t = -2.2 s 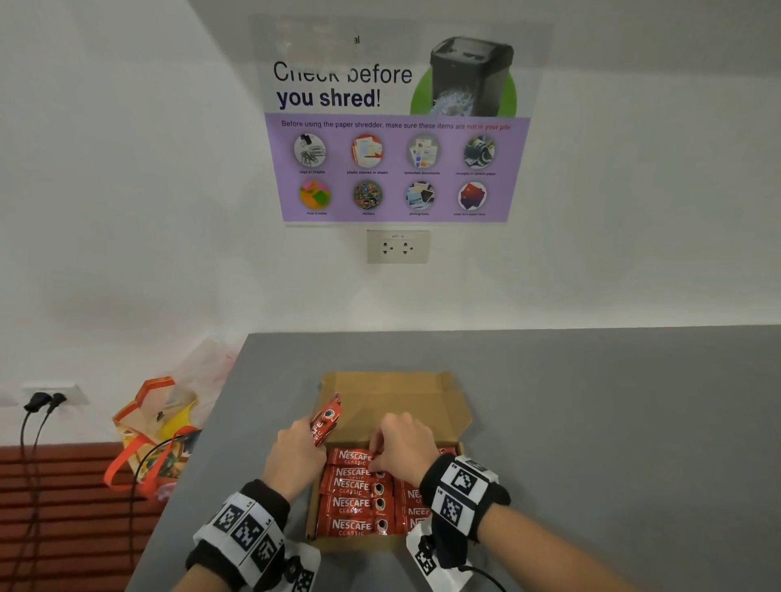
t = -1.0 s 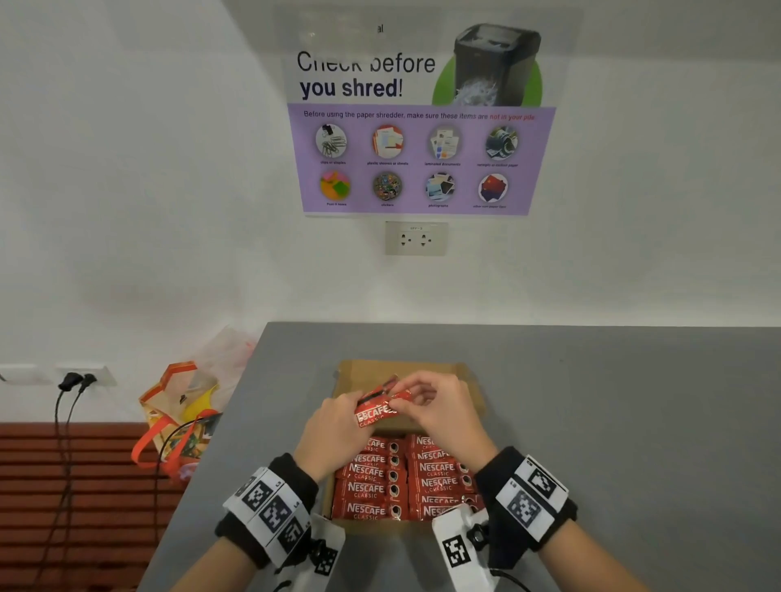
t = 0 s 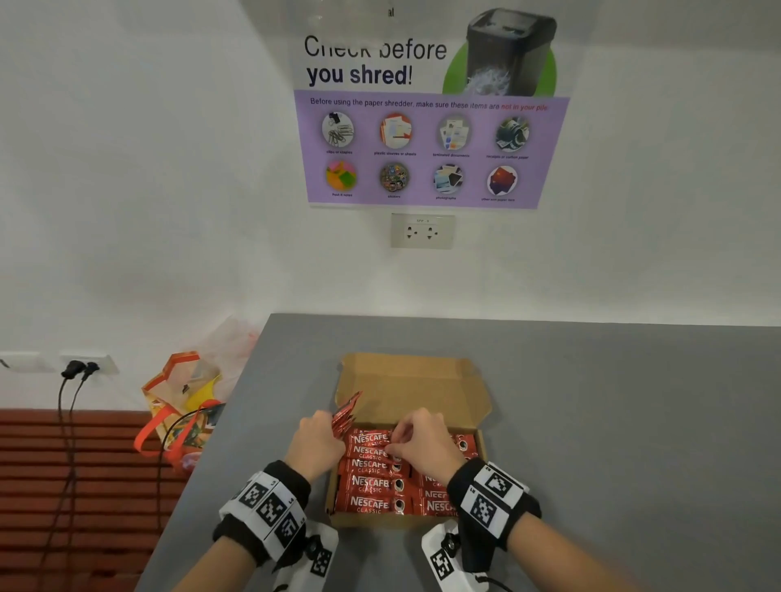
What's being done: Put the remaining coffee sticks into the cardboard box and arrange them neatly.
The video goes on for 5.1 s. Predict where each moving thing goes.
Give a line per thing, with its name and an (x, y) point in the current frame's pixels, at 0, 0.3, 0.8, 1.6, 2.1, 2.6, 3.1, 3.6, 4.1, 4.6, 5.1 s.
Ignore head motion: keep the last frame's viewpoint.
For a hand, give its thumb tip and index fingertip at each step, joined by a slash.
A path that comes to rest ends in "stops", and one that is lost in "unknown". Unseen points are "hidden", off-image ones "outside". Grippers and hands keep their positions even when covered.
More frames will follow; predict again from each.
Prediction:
bunch of red Nescafe sticks: (344, 416) (355, 406) (341, 407) (362, 406) (368, 410) (356, 401) (351, 395) (344, 402) (367, 414) (344, 395) (346, 395)
red Nescafe coffee stick: hidden hidden hidden hidden (379, 395) (394, 376) (381, 436) (372, 460) stops
red Nescafe coffee stick: hidden hidden hidden hidden hidden hidden hidden hidden hidden (398, 396) (378, 435)
left hand: (349, 432)/(343, 439) (354, 416)/(353, 422) (342, 419)/(336, 414) (375, 409)/(374, 399) (375, 407)/(379, 395) (368, 401)/(366, 407) (366, 400)/(358, 411) (356, 402)/(350, 410) (388, 426)/(388, 430) (362, 395)/(362, 406) (366, 395)/(361, 407)
right hand: (382, 442)/(389, 439) (390, 390)/(387, 382) (362, 445)/(361, 436) (364, 387)/(368, 371) (369, 402)/(373, 378) (415, 373)/(410, 368) (394, 423)/(392, 424) (381, 450)/(384, 454) (378, 405)/(369, 375) (414, 381)/(411, 378) (388, 430)/(386, 429)

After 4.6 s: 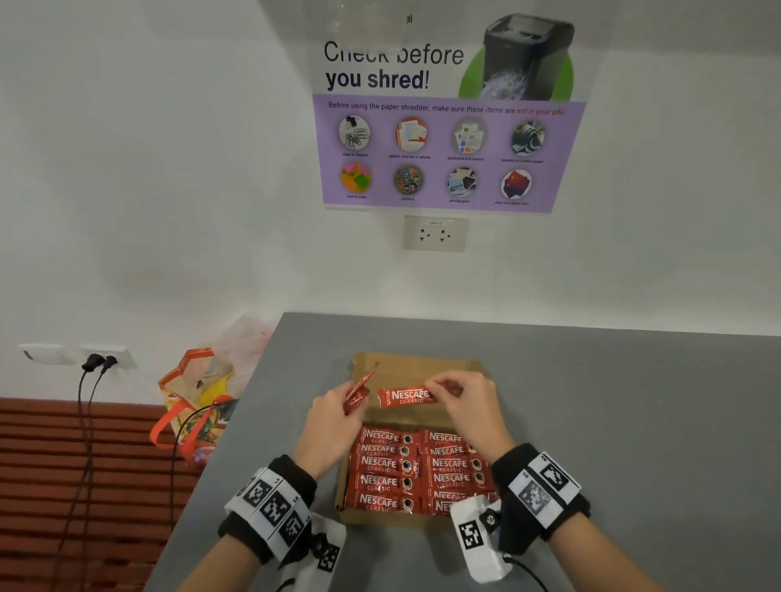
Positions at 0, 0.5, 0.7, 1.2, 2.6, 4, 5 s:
bunch of red Nescafe sticks: (356, 393) (357, 393) (356, 398) (356, 403) (365, 402) (360, 409) (363, 410)
red Nescafe coffee stick: (409, 395) (389, 434) (385, 463) (382, 480) stops
left hand: (374, 394)/(373, 405) (378, 394)/(372, 406) (367, 400)/(361, 389) (364, 412)/(360, 403) (377, 405)/(371, 418) (373, 404)/(370, 406) (378, 405)/(374, 414)
right hand: (425, 382)/(422, 378) (398, 429)/(397, 428) (392, 453)/(392, 452) (387, 466)/(389, 464) (385, 443)/(389, 423) (389, 491)/(388, 490) (403, 482)/(405, 481)

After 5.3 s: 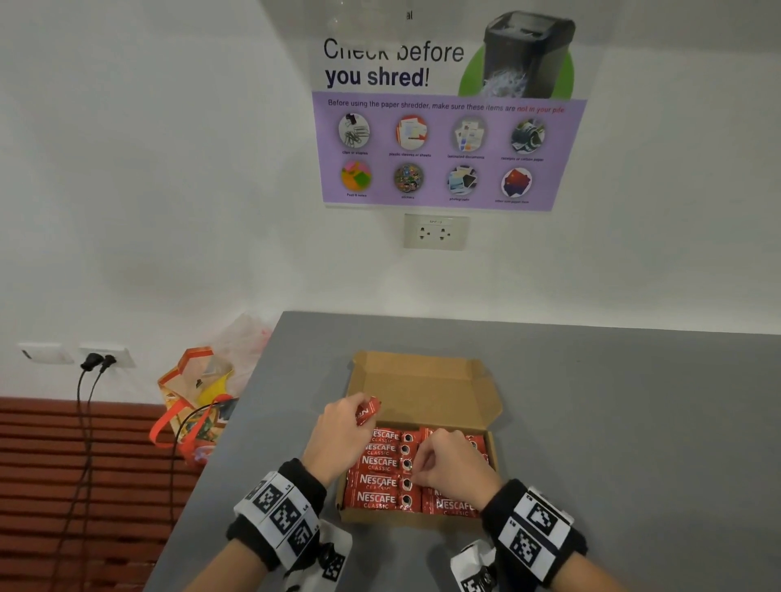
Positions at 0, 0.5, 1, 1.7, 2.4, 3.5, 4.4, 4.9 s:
bunch of red Nescafe sticks: (366, 410) (383, 390) (388, 387) (380, 400) (382, 417) (395, 418) hidden hidden
red Nescafe coffee stick: hidden hidden hidden (412, 418) (452, 435) stops
left hand: (382, 404)/(380, 411) (398, 379)/(401, 387) (401, 375)/(398, 382) (391, 387)/(390, 384) (384, 401)/(390, 394) (400, 403)/(407, 399) (423, 387)/(430, 397) (422, 396)/(420, 395)
right hand: (406, 469)/(406, 472) (379, 443)/(379, 424) (389, 427)/(385, 419) (425, 439)/(426, 426) (473, 427)/(469, 425) (451, 438)/(454, 426) (450, 421)/(450, 415) (465, 397)/(471, 381)

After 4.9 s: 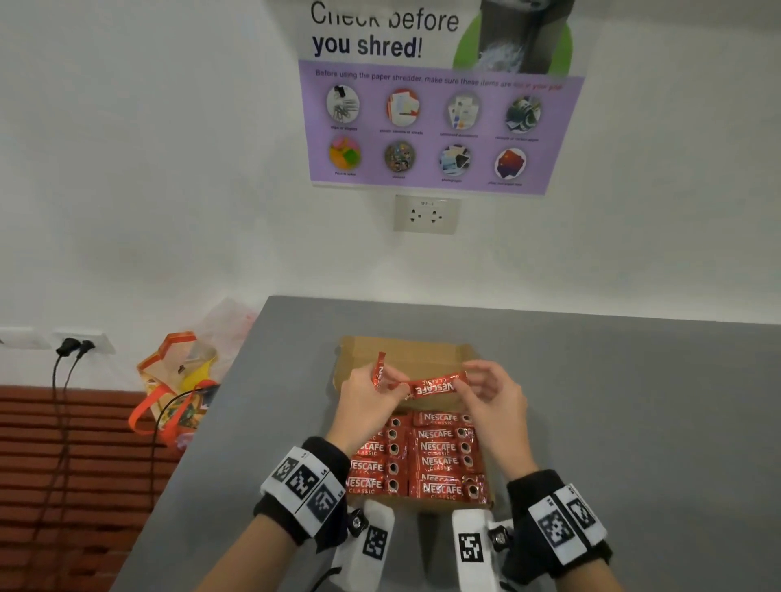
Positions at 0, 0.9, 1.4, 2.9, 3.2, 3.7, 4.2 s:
red Nescafe coffee stick: (436, 386) (439, 422) (438, 429) hidden hidden (446, 429) (446, 429)
red Nescafe coffee stick: (378, 370) (396, 383) (400, 387) (449, 415) (441, 407) (454, 441) (450, 446)
left hand: (410, 379)/(408, 379) (416, 388)/(413, 380) (417, 390)/(419, 386) (451, 423)/(451, 398) (443, 402)/(442, 390) (437, 426)/(437, 423) (433, 432)/(433, 432)
right hand: (454, 380)/(461, 364) (440, 420)/(435, 406) (439, 422)/(433, 410) (448, 393)/(454, 382) (456, 395)/(449, 389) (461, 428)/(460, 428) (458, 432)/(458, 432)

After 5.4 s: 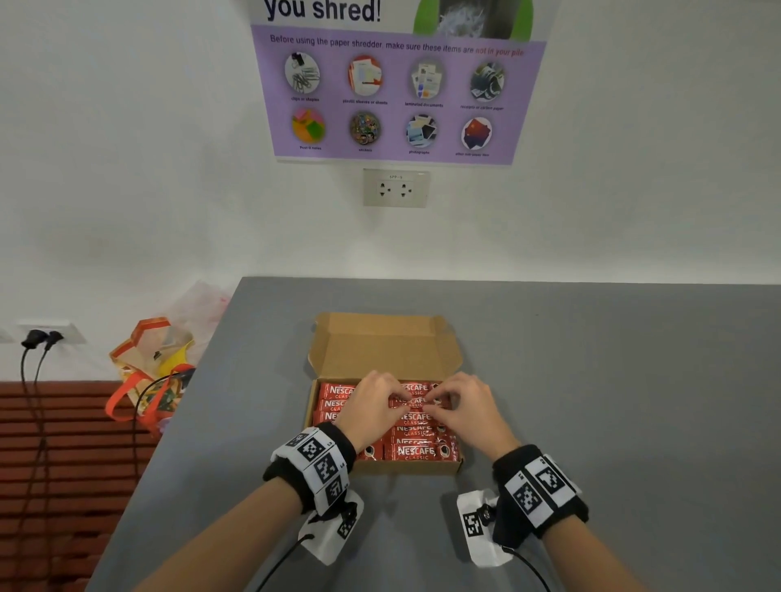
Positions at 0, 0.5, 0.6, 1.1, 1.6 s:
open cardboard box: (384, 395) (384, 395) (384, 395) (384, 395) (386, 379)
left hand: (414, 399)/(414, 387) (412, 396)/(415, 388) (412, 396)/(415, 389) (322, 373)/(294, 348) (333, 397)/(340, 399)
right hand: (420, 404)/(423, 398) (415, 420)/(416, 407) (415, 419)/(416, 407) (455, 398)/(462, 383) (443, 389)/(436, 391)

